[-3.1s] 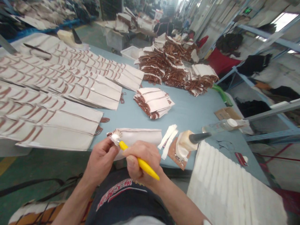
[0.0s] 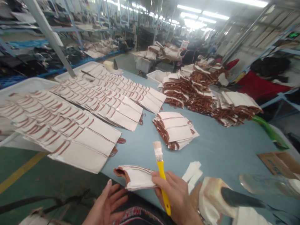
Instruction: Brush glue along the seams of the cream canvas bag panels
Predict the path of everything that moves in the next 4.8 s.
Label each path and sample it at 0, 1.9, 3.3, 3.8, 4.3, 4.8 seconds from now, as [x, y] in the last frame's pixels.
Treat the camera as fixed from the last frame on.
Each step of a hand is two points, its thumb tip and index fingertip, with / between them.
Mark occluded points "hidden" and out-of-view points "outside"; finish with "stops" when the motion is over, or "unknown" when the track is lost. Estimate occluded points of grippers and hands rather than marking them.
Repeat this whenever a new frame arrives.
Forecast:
yellow-handled glue brush: [162, 177] hidden hidden hidden [193, 158] [212, 201]
cream canvas bag panel with brown trim: [137, 178] [131, 113] [138, 114] stops
cream canvas bag panel with brown trim: [176, 127] [176, 127] [176, 121] [182, 127] [173, 175] [175, 194]
left hand: [110, 177]/[119, 182] [131, 105]/[132, 105] [166, 119]/[163, 118] [179, 119]/[175, 119] [157, 176]/[157, 176] [148, 174]/[159, 167]

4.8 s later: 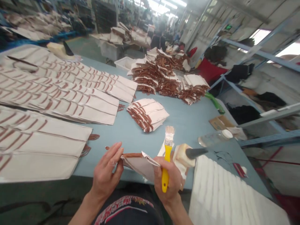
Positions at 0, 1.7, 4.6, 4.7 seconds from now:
yellow-handled glue brush: [167, 159] [204, 187] [195, 187] [197, 191]
cream canvas bag panel with brown trim: [142, 166] hidden [145, 183] [145, 183]
right hand: [157, 164]/[154, 164] [212, 186]/[199, 180] [196, 183]/[192, 182] [198, 185]/[193, 184]

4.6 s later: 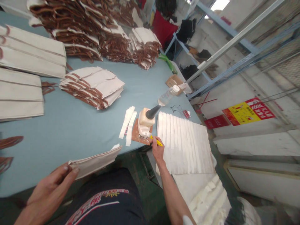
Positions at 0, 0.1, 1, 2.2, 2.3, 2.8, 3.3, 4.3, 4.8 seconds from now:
yellow-handled glue brush: [155, 140] [157, 142] [153, 142] outside outside [28, 189] [36, 190] hidden outside
cream canvas bag panel with brown trim: [95, 162] [94, 163] [89, 164] outside outside outside outside outside outside
right hand: [155, 137]/[153, 138] [157, 138]/[154, 139] [154, 138]/[151, 139] outside unknown

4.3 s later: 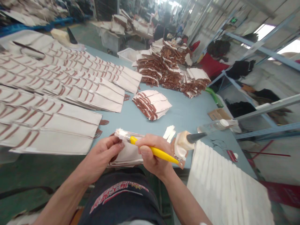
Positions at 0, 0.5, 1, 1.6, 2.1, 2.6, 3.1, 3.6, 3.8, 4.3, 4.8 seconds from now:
yellow-handled glue brush: [146, 148] [169, 155] [158, 134] [179, 133] [157, 158] [156, 139] [158, 128] [164, 135] [165, 135] [157, 139] [152, 129]
cream canvas bag panel with brown trim: [127, 152] [135, 154] [139, 157] [137, 149] [127, 151] [132, 159] [142, 157] [141, 155] [140, 155] [137, 153] [138, 153]
left hand: [131, 149]/[130, 145] [131, 153]/[127, 148] [138, 152]/[135, 147] [128, 158]/[131, 163] [124, 159]/[123, 168] [127, 155]/[128, 158] [134, 152]/[132, 157] [132, 151]/[135, 144] [132, 150]/[134, 143] [132, 147]/[133, 141] [136, 146]/[137, 149]
right hand: [143, 145]/[135, 147] [172, 155]/[160, 153] [157, 136]/[152, 130] [181, 129]/[168, 129] [161, 153]/[149, 159] [157, 139]/[149, 137] [159, 127]/[153, 124] [170, 129]/[159, 135] [164, 134]/[155, 135] [157, 135]/[150, 136] [152, 127]/[146, 127]

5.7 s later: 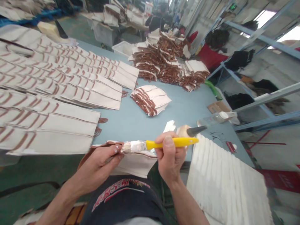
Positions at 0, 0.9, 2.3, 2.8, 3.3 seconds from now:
yellow-handled glue brush: [159, 144] [154, 130] [166, 125] [173, 132] [146, 128]
cream canvas bag panel with brown trim: [131, 160] [139, 154] hidden [139, 151] hidden
left hand: [123, 153]/[126, 157] [129, 148]/[133, 148] unknown
right hand: [166, 138]/[154, 147] [162, 118]/[152, 130] [170, 126]/[160, 126] [174, 130]/[162, 129] [150, 124]/[139, 127]

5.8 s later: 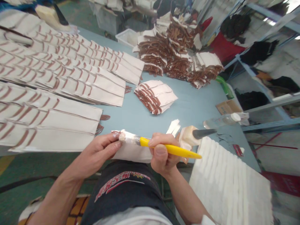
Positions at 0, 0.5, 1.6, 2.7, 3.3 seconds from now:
yellow-handled glue brush: [159, 146] [156, 146] [152, 173] [146, 172] [166, 144]
cream canvas bag panel with brown trim: [131, 149] [133, 149] [127, 150] [120, 134] [119, 139]
left hand: [125, 143]/[129, 146] [127, 142]/[131, 144] [114, 143]/[117, 140] [111, 155]/[123, 152] [119, 149]/[123, 156]
right hand: [153, 146]/[142, 146] [157, 149]/[147, 147] [143, 174]/[138, 167] [140, 166]/[133, 168] [160, 144]/[155, 137]

